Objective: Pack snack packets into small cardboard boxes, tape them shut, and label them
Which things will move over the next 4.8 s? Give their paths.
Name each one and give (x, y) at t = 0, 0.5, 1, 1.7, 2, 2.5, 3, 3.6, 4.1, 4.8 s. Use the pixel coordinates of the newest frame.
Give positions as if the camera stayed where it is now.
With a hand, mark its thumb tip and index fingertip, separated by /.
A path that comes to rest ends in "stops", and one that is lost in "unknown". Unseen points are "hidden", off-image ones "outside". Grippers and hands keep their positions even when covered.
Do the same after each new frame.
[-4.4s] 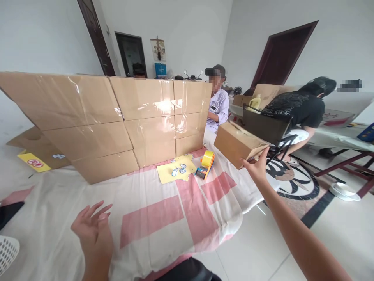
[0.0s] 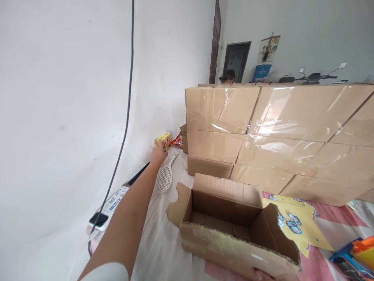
small cardboard box: hidden hidden (218, 228) (215, 238) (218, 234) (217, 230) (225, 240) (232, 250) (227, 244) (220, 234)
yellow snack box: (164, 141) (161, 132) (186, 169) (226, 225) (236, 224) (225, 227) (225, 227) hidden hidden hidden
orange and blue tape dispenser: (356, 261) (356, 261) (356, 261) (356, 261) (356, 261) (356, 261) (356, 261) (356, 261) (356, 261) (361, 252)
left hand: (167, 151)/(160, 142) (158, 137)/(155, 133) (164, 195)/(155, 178) (205, 227)/(209, 220) (213, 225)/(214, 220) (178, 214)/(185, 205) (188, 227)/(178, 198) (217, 235)/(221, 218) (234, 257)/(220, 216) (242, 255)/(231, 218)

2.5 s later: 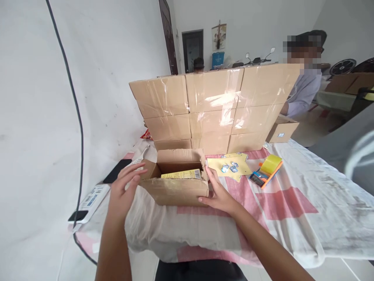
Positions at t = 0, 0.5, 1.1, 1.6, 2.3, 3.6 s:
small cardboard box: (177, 181) (180, 183) (184, 186) (182, 186) (181, 183) (178, 170)
orange and blue tape dispenser: (266, 171) (266, 171) (266, 171) (266, 171) (264, 168) (248, 174)
left hand: (140, 174)/(147, 169) (154, 184)/(146, 170) (174, 182)/(179, 173) (188, 192)/(180, 173) (193, 189)/(187, 172) (250, 184)/(250, 191)
right hand: (199, 199)/(205, 166) (205, 191)/(204, 173) (205, 187)/(199, 174) (203, 183)/(198, 173) (266, 157)/(263, 159) (248, 166)/(242, 170)

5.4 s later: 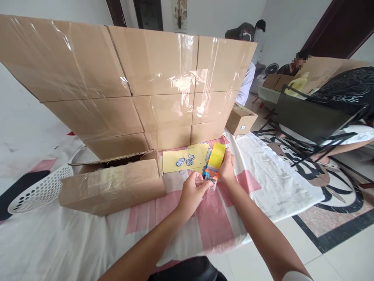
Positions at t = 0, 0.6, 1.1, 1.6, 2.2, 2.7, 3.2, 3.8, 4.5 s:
orange and blue tape dispenser: hidden (222, 161) (217, 159) (213, 162) (212, 163) (213, 163) (216, 161) (214, 164) (223, 159)
left hand: (212, 181)/(202, 182) (213, 188)/(203, 188) (209, 186)/(203, 182) (208, 183)/(208, 192) (207, 183)/(207, 191) (206, 182)/(208, 189) (206, 182)/(206, 191) (204, 181)/(205, 187) (204, 181)/(208, 186)

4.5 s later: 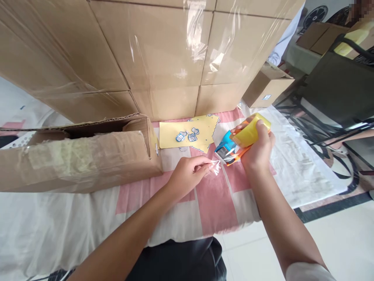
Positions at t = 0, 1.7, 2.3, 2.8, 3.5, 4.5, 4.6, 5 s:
small cardboard box: (81, 156) (81, 156) (81, 156) (81, 156) (81, 156) (90, 165) (88, 167) (84, 168)
strip of clear tape: hidden (197, 152) (190, 148) (203, 154) (184, 222) (108, 125) (100, 131) (120, 136)
left hand: (212, 165)/(216, 170) (191, 149)/(194, 152) (189, 144)/(191, 145) (195, 154)/(201, 154) (170, 228)/(178, 226) (115, 167)/(109, 140) (115, 167)/(103, 139) (114, 169)/(86, 136)

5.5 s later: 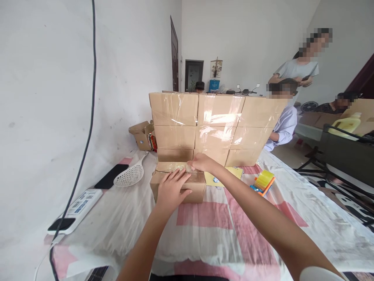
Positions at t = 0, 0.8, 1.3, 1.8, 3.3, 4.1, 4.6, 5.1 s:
small cardboard box: (179, 183) (178, 183) (179, 182) (178, 180) (178, 182) (178, 179) (179, 175) (179, 175)
left hand: (188, 187)/(191, 175) (189, 187)/(187, 167) (188, 187)/(190, 178) (189, 184)/(190, 175) (187, 196)/(191, 180) (186, 196)/(190, 184) (187, 189)/(189, 177) (187, 189)/(189, 178)

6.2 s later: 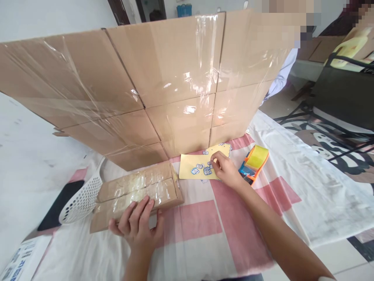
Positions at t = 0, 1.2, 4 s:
small cardboard box: (138, 197) (140, 196) (63, 129)
small label sticker: (211, 163) (179, 181) hidden
left hand: (158, 207)/(154, 202) (158, 209)/(153, 201) (79, 131)/(73, 128)
right hand: (211, 163)/(210, 163) (184, 200)/(175, 185) unknown

